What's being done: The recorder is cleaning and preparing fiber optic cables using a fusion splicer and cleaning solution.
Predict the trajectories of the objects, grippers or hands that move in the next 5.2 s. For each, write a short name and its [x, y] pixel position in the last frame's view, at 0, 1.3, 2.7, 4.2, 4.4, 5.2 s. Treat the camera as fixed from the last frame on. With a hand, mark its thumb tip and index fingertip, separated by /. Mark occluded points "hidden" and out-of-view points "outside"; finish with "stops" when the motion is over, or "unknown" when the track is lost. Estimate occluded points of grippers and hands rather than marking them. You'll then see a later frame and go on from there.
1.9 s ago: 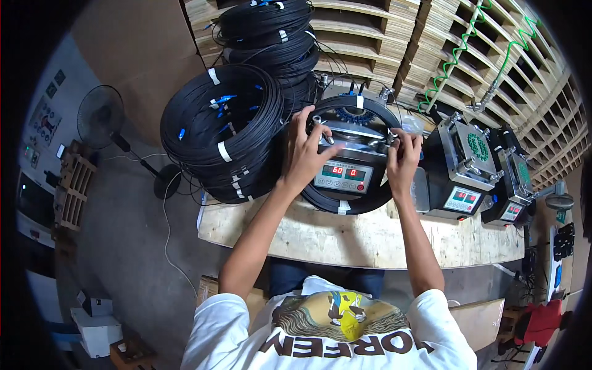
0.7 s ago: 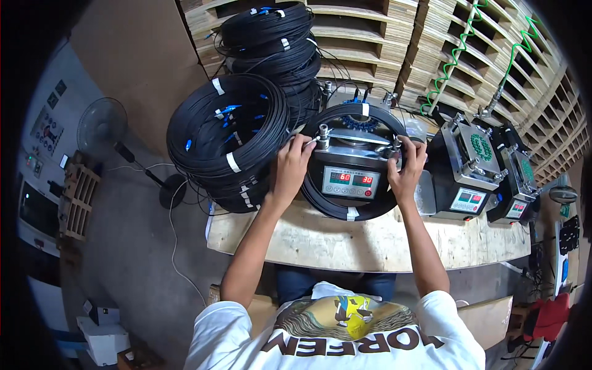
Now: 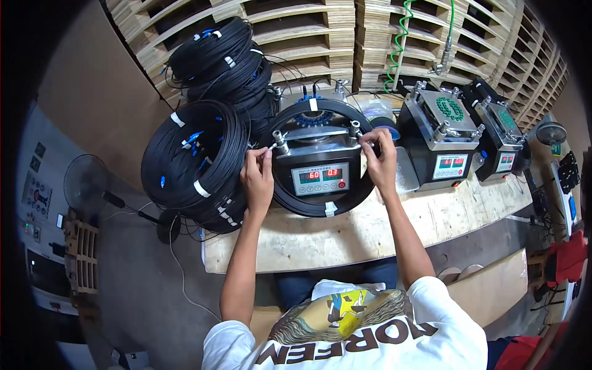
left hand: [271, 152]/[269, 152] [271, 149]/[268, 150] [268, 182]/[259, 175] [269, 167]/[258, 156] [270, 153]/[265, 151] [270, 103]/[269, 102]
right hand: [365, 144]/[367, 140] [366, 144]/[378, 142] [385, 140]/[386, 134] [384, 134]/[390, 123] [367, 138]/[373, 134] [376, 95]/[379, 104]

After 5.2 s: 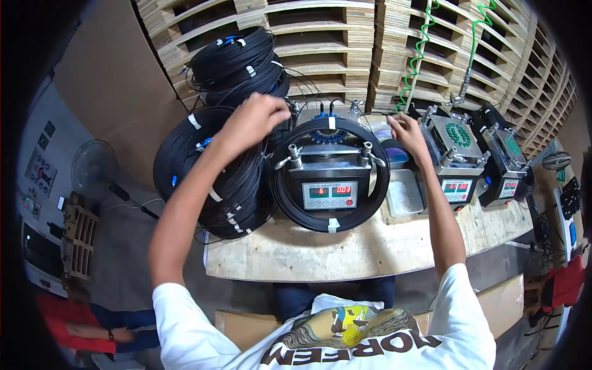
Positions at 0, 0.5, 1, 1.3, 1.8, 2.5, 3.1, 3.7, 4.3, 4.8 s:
left hand: [289, 117]/[288, 116] [290, 113]/[288, 108] [294, 90]/[295, 80] [312, 89]/[301, 102] [299, 94]/[293, 108] [300, 95]/[295, 104] [305, 96]/[299, 104] [305, 100]/[301, 113] [300, 98]/[298, 111] [311, 95]/[301, 106]
right hand: [390, 118]/[391, 127] [361, 100]/[366, 110] [367, 95]/[365, 101] [371, 91]/[365, 101] [363, 95]/[365, 101] [351, 101]/[361, 101] [352, 100]/[363, 100] [353, 101]/[360, 100] [358, 100]/[360, 101] [345, 98]/[362, 97]

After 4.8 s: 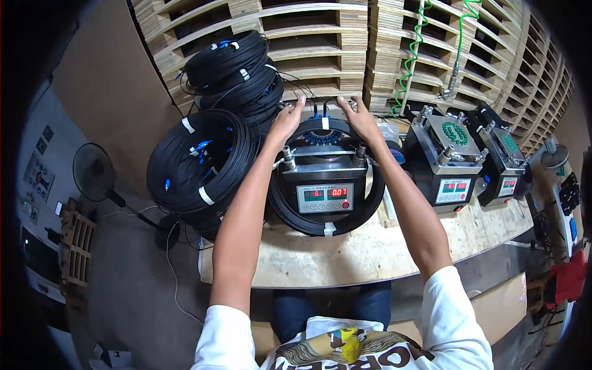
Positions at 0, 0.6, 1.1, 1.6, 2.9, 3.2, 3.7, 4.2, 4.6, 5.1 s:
left hand: [307, 96]/[297, 108] [307, 97]/[300, 106] [300, 96]/[288, 103] stops
right hand: [341, 98]/[358, 98] [347, 97]/[359, 102] [352, 95]/[356, 97] stops

